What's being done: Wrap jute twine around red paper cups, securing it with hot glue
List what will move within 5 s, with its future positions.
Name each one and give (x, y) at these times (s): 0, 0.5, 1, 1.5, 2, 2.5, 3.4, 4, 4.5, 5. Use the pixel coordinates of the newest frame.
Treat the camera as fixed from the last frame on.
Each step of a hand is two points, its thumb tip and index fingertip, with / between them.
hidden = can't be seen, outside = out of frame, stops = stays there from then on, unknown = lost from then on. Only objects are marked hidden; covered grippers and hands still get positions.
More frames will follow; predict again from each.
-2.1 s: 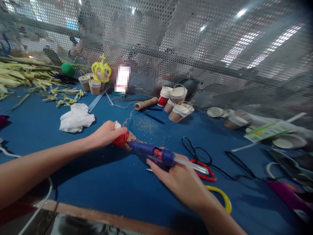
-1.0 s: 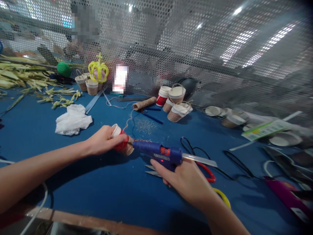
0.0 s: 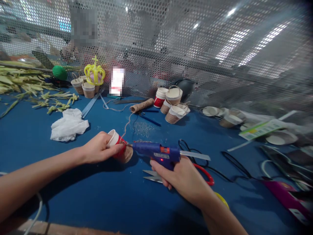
red paper cup partly wrapped in twine: (120, 147) (121, 148) (120, 146) (120, 145) (120, 145) (119, 146) (125, 156) (126, 157) (126, 162) (127, 164)
blue hot glue gun: (159, 153) (158, 152) (156, 158) (154, 161) (152, 163) (155, 159) (158, 135) (159, 137) (160, 140) (160, 140)
jute twine strand: (127, 125) (127, 125) (127, 125) (127, 125) (127, 125) (127, 125) (127, 125) (139, 142) stops
right hand: (151, 161)/(154, 166) (150, 159)/(154, 165) (149, 164)/(152, 173) (149, 165)/(148, 171) (148, 168)/(149, 172) (150, 165)/(152, 170) (156, 136)/(161, 143) (137, 137)/(135, 139) (142, 136)/(140, 139) (138, 138)/(137, 143)

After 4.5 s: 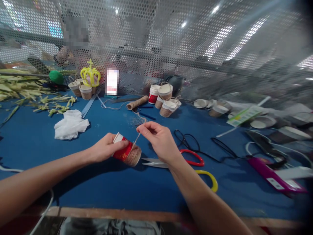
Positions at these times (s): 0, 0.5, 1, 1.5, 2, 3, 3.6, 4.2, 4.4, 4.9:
red paper cup partly wrapped in twine: (127, 151) (128, 151) (128, 151) (126, 144) (121, 136) (120, 136) (123, 141) (120, 138) stops
jute twine strand: (139, 133) (138, 132) (137, 129) (134, 126) (124, 119) stops
left hand: (129, 141)/(120, 150) (128, 146)/(119, 155) (128, 148)/(116, 158) (126, 136)/(124, 143) (121, 124)/(122, 132) (123, 129)/(125, 135) (126, 137)/(118, 145) (123, 133)/(115, 142) (122, 132)/(115, 141) (121, 129)/(116, 138)
right hand: (139, 126)/(137, 130) (135, 129)/(135, 134) (131, 134)/(133, 139) (137, 126)/(133, 133) (125, 139)/(131, 125) (134, 134)/(130, 125) (135, 131)/(127, 131) (157, 135)/(160, 135) (159, 133)/(161, 129) (150, 140)/(147, 143)

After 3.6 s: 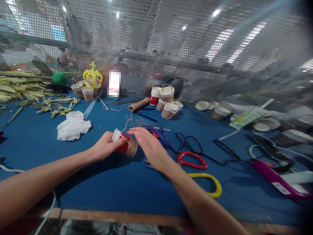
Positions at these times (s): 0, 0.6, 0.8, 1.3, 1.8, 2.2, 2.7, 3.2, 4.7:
blue hot glue gun: (156, 131) (155, 131) (155, 128) (160, 133) (154, 144) (153, 145) (153, 146) (153, 145) (150, 151)
left hand: (128, 139)/(120, 148) (125, 135)/(117, 144) (124, 134)/(117, 143) (123, 131)/(117, 140) (125, 132)/(129, 138) (125, 132)/(129, 138) (124, 132)/(128, 139) stops
right hand: (138, 133)/(129, 133) (158, 138)/(162, 137) (160, 135)/(162, 131) (152, 143)/(149, 145) (154, 153)/(144, 153) (149, 151)/(145, 156) (149, 153)/(146, 158) (150, 152)/(145, 157) (148, 155)/(149, 160)

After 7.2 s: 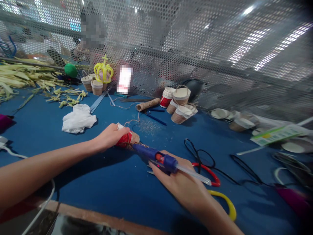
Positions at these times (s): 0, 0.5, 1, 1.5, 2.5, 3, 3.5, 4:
red paper cup partly wrapped in twine: (127, 138) (128, 139) (131, 142) (133, 149) (134, 153) (135, 155) stops
blue hot glue gun: (157, 157) (174, 143) (171, 130) (169, 136) stops
jute twine strand: (133, 120) (133, 120) (133, 120) (133, 120) (147, 136) stops
left hand: (130, 130)/(129, 140) (130, 129)/(125, 139) (133, 133)/(123, 143) (136, 141)/(123, 151) (137, 150)/(136, 152) (138, 155)/(134, 159) (137, 158)/(135, 160) (138, 161)/(134, 162)
right hand: (153, 161)/(155, 167) (163, 150)/(162, 152) (165, 132)/(170, 140) (145, 131)/(143, 144) (146, 132)/(147, 136) (143, 136)/(145, 142) (141, 139)/(143, 145) (141, 140)/(145, 146)

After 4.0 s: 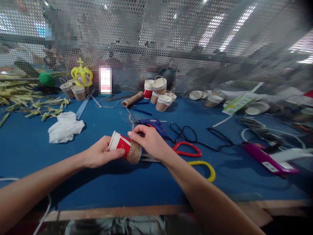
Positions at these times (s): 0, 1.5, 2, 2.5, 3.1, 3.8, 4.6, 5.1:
red paper cup partly wrapped in twine: (126, 148) (122, 138) (122, 138) (123, 139) (122, 139) (122, 139) (122, 140) (122, 146)
jute twine strand: (133, 129) (123, 122) stops
left hand: (127, 152)/(126, 154) (123, 140)/(125, 137) (124, 142)/(126, 141) (124, 141)/(127, 140) (123, 136)/(125, 136) (124, 138)/(125, 138) (125, 141)/(126, 141) (126, 139)/(120, 147)
right hand: (128, 133)/(133, 138) (128, 138)/(128, 129) (128, 140)/(127, 132) (126, 138)/(127, 132) (127, 140)/(127, 130) (127, 142)/(127, 133) (128, 141)/(127, 133) (131, 132)/(121, 135)

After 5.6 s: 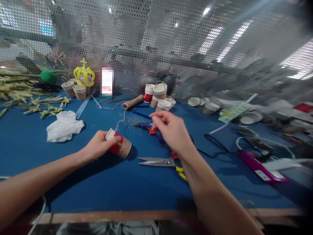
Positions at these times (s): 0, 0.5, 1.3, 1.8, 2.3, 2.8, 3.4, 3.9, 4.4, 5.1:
blue hot glue gun: (151, 127) (151, 126) (149, 145) (149, 146) (150, 145) (151, 140) (150, 146) stops
left hand: (122, 138)/(118, 145) (120, 135)/(115, 144) (120, 130)/(121, 140) (120, 131)/(123, 139) unknown
right hand: (153, 116)/(149, 117) (155, 133)/(155, 129) (144, 151)/(153, 161) (145, 149)/(151, 157) (144, 152)/(151, 162) (146, 146)/(150, 155) (145, 150)/(150, 157) stops

